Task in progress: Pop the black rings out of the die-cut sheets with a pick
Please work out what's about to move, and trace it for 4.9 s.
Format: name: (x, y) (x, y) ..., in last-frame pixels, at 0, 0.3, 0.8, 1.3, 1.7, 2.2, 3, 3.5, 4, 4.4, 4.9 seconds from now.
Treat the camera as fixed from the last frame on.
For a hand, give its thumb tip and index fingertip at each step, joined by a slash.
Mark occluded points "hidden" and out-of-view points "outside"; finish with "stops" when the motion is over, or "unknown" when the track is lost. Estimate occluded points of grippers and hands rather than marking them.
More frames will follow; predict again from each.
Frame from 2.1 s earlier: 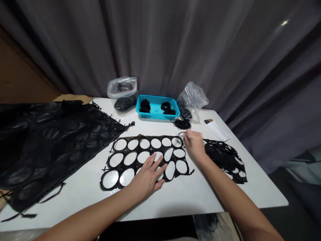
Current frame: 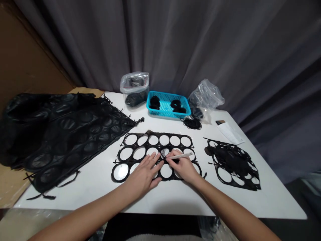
white pick tool: (180, 156) (178, 158) (191, 133) (184, 171) (182, 179) (193, 151) (169, 182) (165, 194) (190, 152) (168, 153) (166, 160)
bunch of black rings: (165, 154) (165, 154) (184, 131) (168, 170) (168, 173) (182, 148) (153, 179) (153, 180) (179, 150) (154, 159) (154, 159)
left hand: (160, 177)/(165, 163) (159, 178)/(166, 164) (158, 178)/(165, 164) (160, 194)/(165, 180) (160, 195)/(165, 182) (159, 195)/(165, 183) (147, 203)/(152, 189) (146, 202)/(152, 189) (144, 203)/(151, 191) (150, 181)/(152, 167) (150, 182)/(153, 168)
right hand: (168, 158)/(168, 162) (167, 159)/(168, 162) (187, 133)/(186, 136) (170, 173)/(172, 178) (170, 178)/(170, 183) (189, 149)/(185, 151) (154, 184)/(154, 187) (154, 189)/(152, 194) (182, 150)/(179, 151) (158, 156)/(161, 160) (155, 164)/(157, 168)

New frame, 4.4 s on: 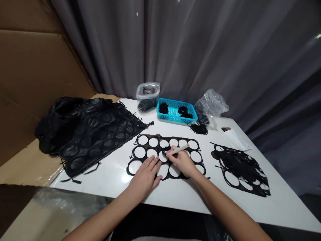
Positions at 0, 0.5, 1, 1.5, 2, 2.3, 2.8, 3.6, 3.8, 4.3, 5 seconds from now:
white pick tool: (178, 150) (176, 157) (171, 174) (187, 128) (175, 141) (175, 142) (184, 125) (162, 141) (162, 142) (178, 120) (163, 154)
bunch of black rings: (164, 155) (164, 155) (164, 156) (175, 132) (163, 142) (163, 142) (177, 125) (151, 142) (151, 142) (172, 122) (151, 155)
left hand: (160, 175)/(163, 163) (159, 176)/(163, 164) (158, 176)/(163, 164) (160, 169)/(163, 157) (158, 162)/(161, 150) (156, 162)/(161, 150) (157, 163)/(160, 150) (152, 161)/(152, 150) (152, 161)/(152, 150) (151, 161)/(151, 149) (149, 175)/(151, 162)
right hand: (168, 153)/(171, 157) (165, 160)/(167, 163) (165, 165)/(162, 165) (177, 131)/(180, 135) (165, 145)/(166, 147) (165, 145)/(166, 148) (180, 126)/(180, 129) (153, 145)/(155, 147) (153, 146)/(154, 149) (171, 121)/(171, 124) (152, 159)/(155, 162)

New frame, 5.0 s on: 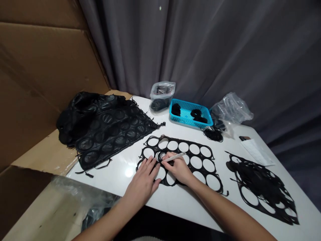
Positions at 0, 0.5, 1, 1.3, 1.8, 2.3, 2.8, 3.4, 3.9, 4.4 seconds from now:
white pick tool: (174, 157) (169, 173) (190, 139) (173, 172) (171, 180) (182, 154) (161, 164) (158, 174) (169, 138) (160, 151)
bunch of black rings: (161, 157) (161, 158) (177, 139) (158, 172) (157, 174) (172, 150) (144, 173) (143, 173) (160, 136) (148, 156)
left hand: (158, 177)/(160, 164) (157, 177)/(161, 165) (157, 178)/(159, 168) (155, 196)/(157, 184) (154, 197)/(157, 185) (153, 196)/(157, 185) (142, 195)/(145, 183) (142, 194)/(145, 182) (141, 193)/(146, 182) (149, 176)/(151, 165)
right hand: (163, 161)/(166, 164) (163, 165)/(161, 168) (178, 140)/(179, 144) (162, 176)/(163, 180) (160, 181)/(161, 186) (179, 153)/(175, 156) (150, 170)/(153, 174) (147, 178)/(148, 183) (165, 139)/(164, 142) (151, 158)/(155, 160)

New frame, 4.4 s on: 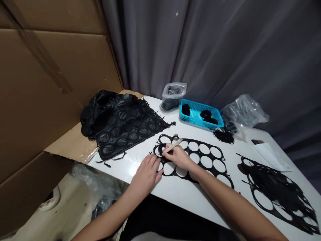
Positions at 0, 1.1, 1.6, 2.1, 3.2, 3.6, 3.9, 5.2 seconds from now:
white pick tool: (172, 146) (189, 116) (174, 137) (184, 125) (179, 130) (182, 124) (176, 137) (210, 127)
bunch of black rings: (160, 150) (182, 118) (163, 138) (170, 131) (167, 133) (169, 129) (164, 138) (189, 144)
left hand: (161, 169)/(162, 159) (162, 168)/(162, 159) (165, 156)/(165, 147) (166, 147)/(164, 136) (163, 130)/(166, 116) (163, 132)/(164, 126) (160, 154)/(164, 147) (191, 149)/(190, 130)
right hand: (163, 152)/(167, 154) (181, 120)/(182, 122) (166, 142)/(167, 144) (171, 130)/(175, 132) (173, 135)/(176, 136) (174, 125)/(176, 128) (165, 140)/(170, 143) (194, 138)/(199, 141)

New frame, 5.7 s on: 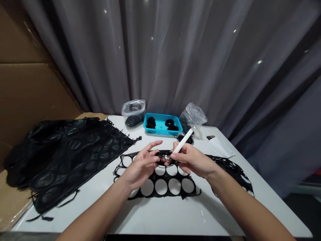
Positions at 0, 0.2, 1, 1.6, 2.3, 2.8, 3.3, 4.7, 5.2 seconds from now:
white pick tool: (183, 142) (190, 143) (190, 157) (211, 168) (197, 151) (210, 148) (214, 147) hidden hidden
bunch of black rings: (165, 157) (172, 156) (173, 158) (170, 167) (171, 141) (170, 120) stops
left hand: (161, 158)/(163, 143) (168, 161)/(171, 144) (154, 143)/(163, 134) (165, 166)/(162, 133) (173, 135)/(174, 133) (177, 115)/(175, 114) (173, 116)/(171, 113) (93, 125)/(87, 125) (93, 138)/(91, 133)
right hand: (170, 155)/(177, 155) (181, 148)/(186, 149) (192, 159)/(187, 157) (188, 175)/(193, 180) (187, 155)/(189, 159) (197, 146)/(196, 149) (199, 146)/(201, 151) unknown

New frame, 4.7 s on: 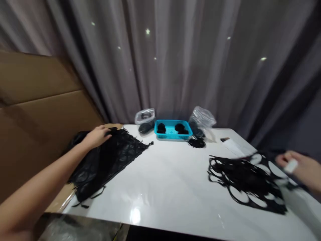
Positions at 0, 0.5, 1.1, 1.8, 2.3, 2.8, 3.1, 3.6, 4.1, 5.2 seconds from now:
white pick tool: hidden hidden (189, 168) outside (211, 165) (206, 156) (216, 145) (211, 154) (212, 154) (220, 169)
black die-cut sheet with filled circles: (113, 161) (115, 162) (111, 162) (157, 211) (173, 188) (174, 177) (172, 174) stops
left hand: (115, 132)/(110, 132) (114, 143)/(113, 139) (125, 143)/(126, 145) (118, 206)/(108, 206) (153, 163)/(146, 164) (150, 154)/(147, 152) (179, 164)/(180, 158) (198, 181)/(199, 165) (198, 180)/(200, 165) (199, 191)/(205, 179)

